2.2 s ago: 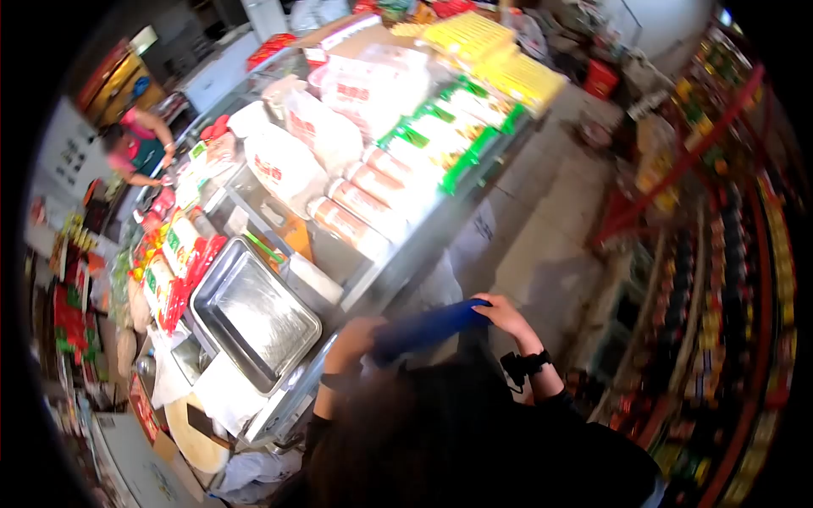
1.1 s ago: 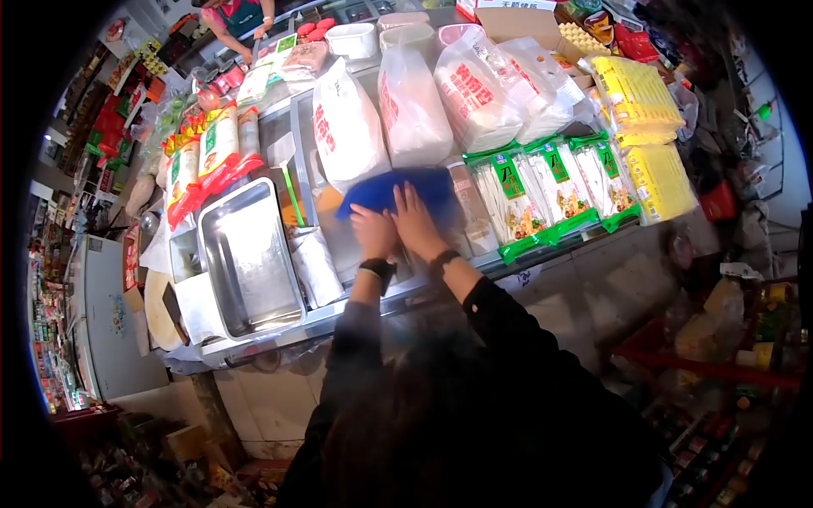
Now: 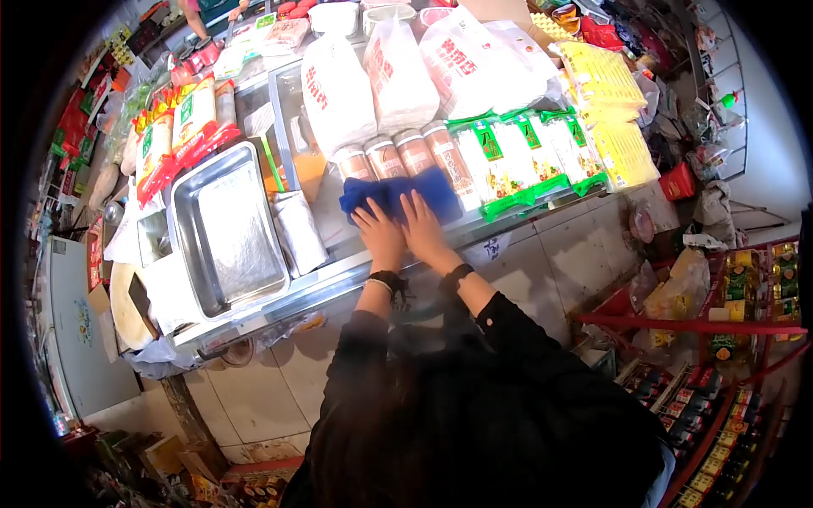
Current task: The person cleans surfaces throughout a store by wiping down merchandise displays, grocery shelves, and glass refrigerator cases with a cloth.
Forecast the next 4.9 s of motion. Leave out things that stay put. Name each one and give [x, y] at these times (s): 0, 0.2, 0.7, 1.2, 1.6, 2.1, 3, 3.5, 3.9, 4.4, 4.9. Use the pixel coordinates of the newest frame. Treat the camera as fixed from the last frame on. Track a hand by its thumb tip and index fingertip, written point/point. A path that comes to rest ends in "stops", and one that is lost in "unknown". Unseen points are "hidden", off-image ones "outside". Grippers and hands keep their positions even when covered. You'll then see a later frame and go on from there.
blue cleaning cloth: [398, 197] [403, 199] [421, 191] [429, 163] [419, 139] [433, 161] [419, 207] [452, 286] [541, 299] [549, 271] [500, 173]
left hand: [394, 218]/[367, 198] [393, 217]/[367, 197] [429, 197]/[400, 188] [440, 173]/[415, 155] [426, 147]/[401, 129] [439, 175]/[417, 155] [400, 237]/[397, 221] [452, 285]/[438, 279] [543, 296]/[539, 289] [532, 272]/[537, 265] [492, 212]/[502, 187]
right hand: [402, 222]/[405, 193] [425, 210]/[429, 184] [465, 184]/[463, 172] [451, 177]/[455, 153] [434, 144]/[435, 123] [451, 180]/[455, 154] [431, 224]/[428, 207] [466, 274]/[463, 269] [555, 300]/[547, 289] [566, 271]/[559, 263] [508, 185]/[515, 165]

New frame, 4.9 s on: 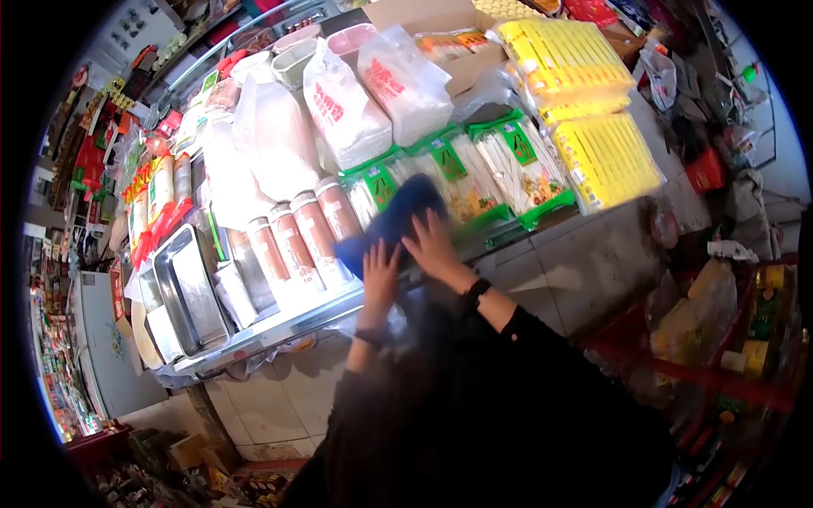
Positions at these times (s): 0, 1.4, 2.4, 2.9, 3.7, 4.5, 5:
blue cleaning cloth: [395, 226] [400, 197] [431, 165] [463, 217] [534, 145] [523, 145] [536, 209]
left hand: [390, 271]/[398, 243] [435, 246]/[418, 220] [446, 207]/[453, 177] [452, 257]/[475, 240] [525, 198]/[537, 173] [538, 193]/[533, 167] [520, 246]/[527, 234]
right hand: [402, 241]/[414, 213] [397, 202]/[396, 173] [443, 168]/[444, 145] [479, 228]/[481, 207] [540, 150]/[543, 131] [530, 145]/[522, 130] [546, 221]/[540, 213]

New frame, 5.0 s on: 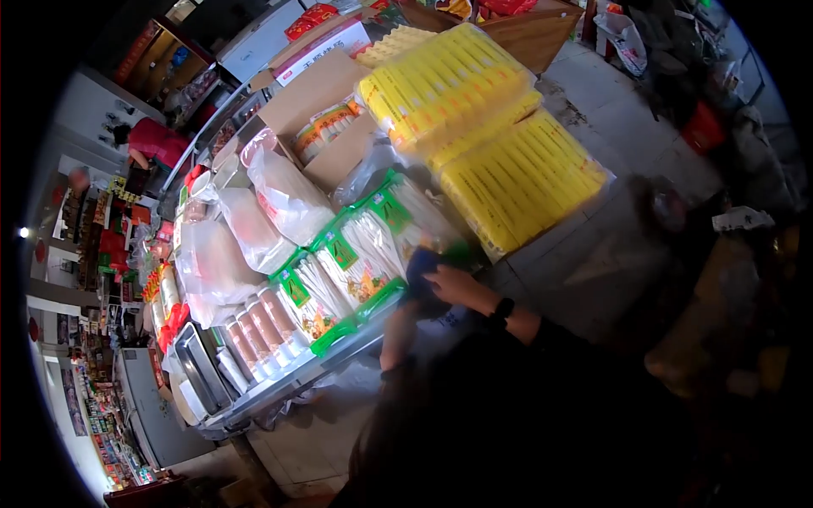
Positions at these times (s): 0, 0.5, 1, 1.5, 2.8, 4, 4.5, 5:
blue cleaning cloth: [423, 277] [437, 354] [477, 231] [531, 203] [575, 171] [595, 161] [496, 63] [458, 48]
left hand: [411, 318]/[419, 303] [430, 366]/[437, 354] [451, 277]/[464, 238] [535, 239]/[512, 216] [581, 199]/[569, 170] [597, 178]/[594, 166] [490, 86]/[488, 65] [459, 70]/[454, 51]
right hand: [433, 288]/[428, 281] [456, 351]/[453, 348] [497, 227]/[487, 199] [545, 214]/[554, 187] [597, 181]/[597, 165] [608, 156]/[603, 149] [511, 59]/[507, 40] [465, 54]/[464, 33]

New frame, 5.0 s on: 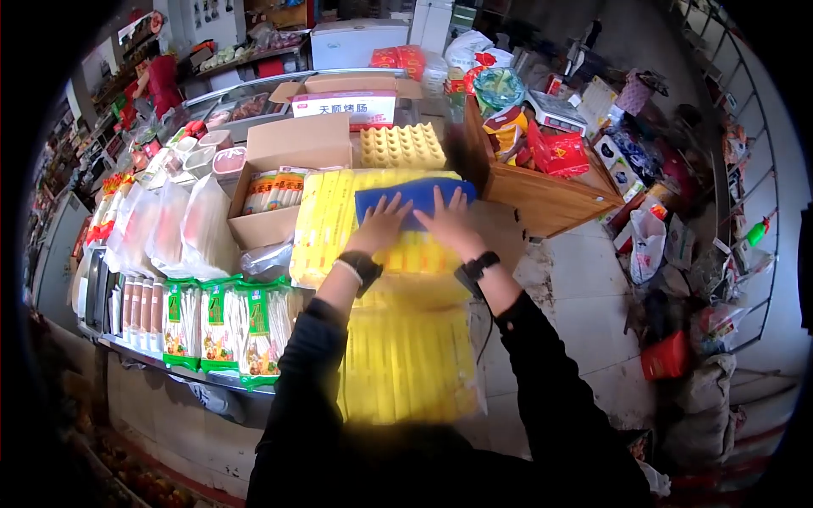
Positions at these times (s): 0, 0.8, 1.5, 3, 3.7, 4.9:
blue cleaning cloth: [415, 202] [397, 265] [341, 195] [440, 278] [355, 355] [397, 400]
left hand: [394, 229]/[408, 203] [356, 312]/[384, 277] [312, 233]/[319, 198] [419, 340]/[433, 301] [323, 401]/[336, 376] [398, 436]/[385, 419]
right hand: [415, 214]/[438, 186] [392, 287]/[399, 248] [320, 205]/[338, 176] [446, 303]/[443, 270] [359, 375]/[353, 346] [408, 421]/[398, 412]

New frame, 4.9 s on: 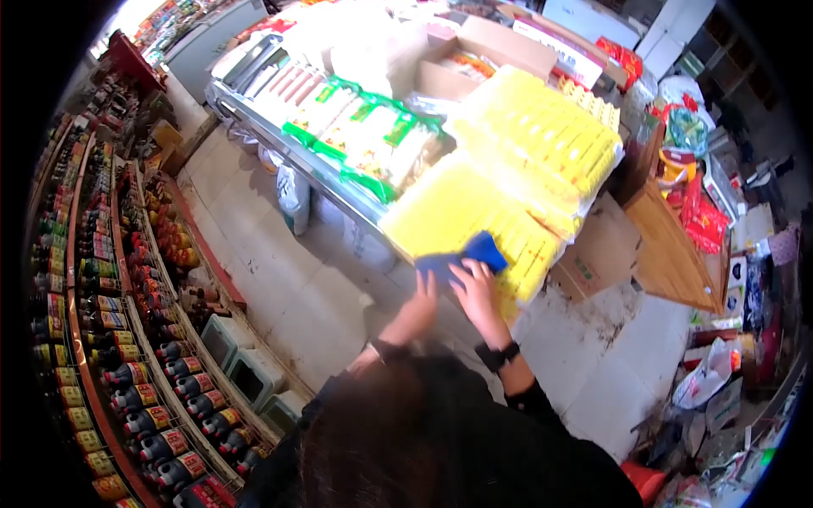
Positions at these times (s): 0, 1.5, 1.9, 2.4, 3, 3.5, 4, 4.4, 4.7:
blue cleaning cloth: [457, 263] [481, 293] [501, 314] [424, 256] [387, 229] [368, 216] [302, 221] [223, 224] [173, 261]
left hand: [426, 302]/[432, 275] [432, 322]/[458, 319] [447, 342]/[467, 327] [364, 287]/[389, 273] [337, 265]/[360, 243] [319, 250]/[344, 224] [286, 252]/[289, 222] [228, 238]/[216, 215] [170, 272]/[162, 260]
right hand: [453, 281]/[453, 265] [475, 318]/[473, 304] [498, 334]/[501, 323] [416, 263]/[420, 254] [383, 236]/[387, 224] [366, 221]/[373, 210] [302, 214]/[313, 209] [211, 224]/[220, 224] [170, 268]/[177, 257]

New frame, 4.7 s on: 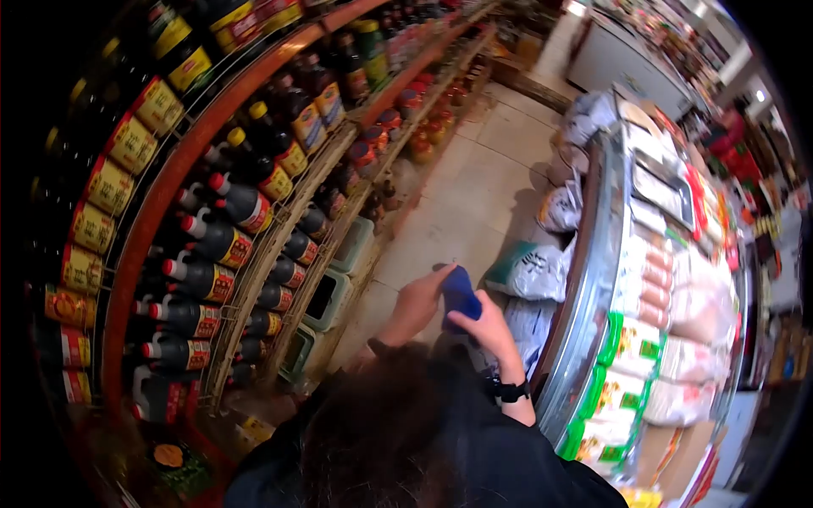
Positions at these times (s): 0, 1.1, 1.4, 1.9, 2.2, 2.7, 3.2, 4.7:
blue cleaning cloth: [459, 298] [315, 213] [255, 155] [290, 180] [275, 137] [307, 132] [334, 160] [329, 101]
left hand: [438, 288]/[451, 264] [288, 212]/[279, 220] [228, 161]/[223, 173] [269, 182]/[263, 191] [262, 138]/[264, 157] [302, 139]/[288, 149] [325, 167]/[308, 185] [313, 108]/[307, 122]
right hand: [451, 314]/[466, 302] [326, 201]/[336, 206] [260, 136]/[277, 141] [290, 163]/[306, 169] [277, 121]/[293, 125] [312, 113]/[320, 115] [333, 138]/[346, 142] [338, 89]/[348, 91]

